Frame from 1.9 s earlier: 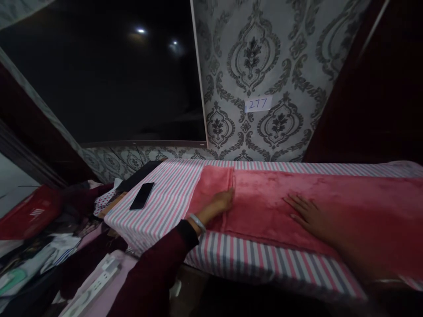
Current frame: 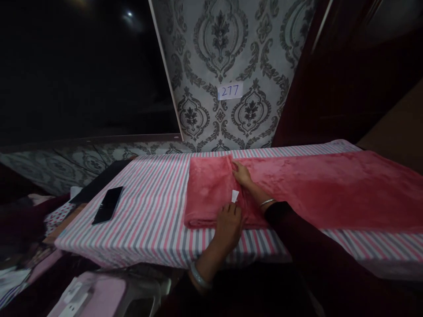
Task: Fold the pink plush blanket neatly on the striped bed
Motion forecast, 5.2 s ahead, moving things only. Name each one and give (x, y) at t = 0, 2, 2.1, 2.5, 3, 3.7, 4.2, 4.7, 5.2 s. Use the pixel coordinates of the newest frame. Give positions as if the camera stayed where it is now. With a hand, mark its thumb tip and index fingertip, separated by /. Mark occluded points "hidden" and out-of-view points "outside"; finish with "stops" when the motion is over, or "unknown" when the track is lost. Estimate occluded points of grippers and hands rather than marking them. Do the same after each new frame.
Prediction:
pink plush blanket: (301, 188) (311, 189) (310, 189) (303, 191) (300, 192) (302, 190) (302, 190) (302, 190) (306, 189)
left hand: (243, 216)/(241, 212) (201, 235)/(207, 230) (197, 225)/(203, 220) (208, 188)/(206, 178) (212, 168)/(206, 161) (210, 168)/(206, 161) (209, 181)/(207, 171) (216, 197)/(213, 183) (220, 206)/(215, 184)
right hand: (232, 170)/(229, 161) (233, 170)/(235, 163) (231, 167)/(233, 161) (238, 170)/(234, 161) (238, 168)/(233, 161) (220, 172)/(225, 162) (220, 188)/(220, 175) (243, 200)/(239, 188) (249, 203)/(243, 190)

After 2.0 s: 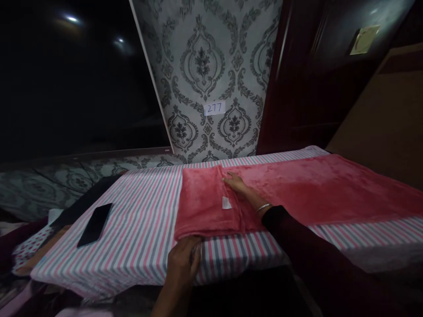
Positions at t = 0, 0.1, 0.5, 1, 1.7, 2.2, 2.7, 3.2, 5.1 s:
pink plush blanket: (291, 191) (290, 191) (287, 194) (285, 196) (286, 193) (286, 193) (286, 193) (290, 192) (277, 174)
left hand: (194, 245)/(201, 239) (190, 234)/(196, 229) (201, 197)/(198, 188) (204, 178)/(198, 171) (202, 178)/(198, 172) (201, 190)/(199, 181) (208, 206)/(205, 192) (213, 214)/(208, 193) (187, 148)/(191, 147)
right hand: (223, 178)/(225, 172) (222, 176)/(224, 170) (228, 178)/(224, 170) (228, 177)/(224, 170) (212, 181)/(216, 172) (212, 196)/(211, 184) (234, 206)/(230, 195) (240, 209)/(234, 197) (243, 180)/(230, 162)

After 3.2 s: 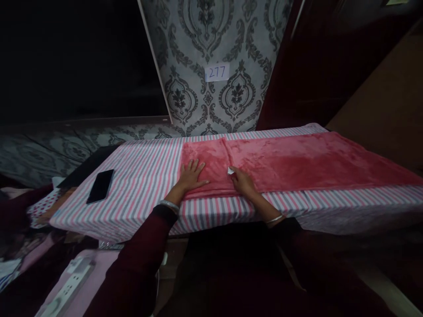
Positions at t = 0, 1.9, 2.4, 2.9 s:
pink plush blanket: (281, 165) (272, 144) (248, 168) (259, 166)
left hand: (209, 182)/(204, 163) (185, 116)/(189, 114) (164, 172)/(162, 169) (194, 154)/(195, 147)
right hand: (234, 178)/(229, 168) (240, 147)/(229, 130) (202, 200)/(194, 192) (206, 181)/(201, 170)

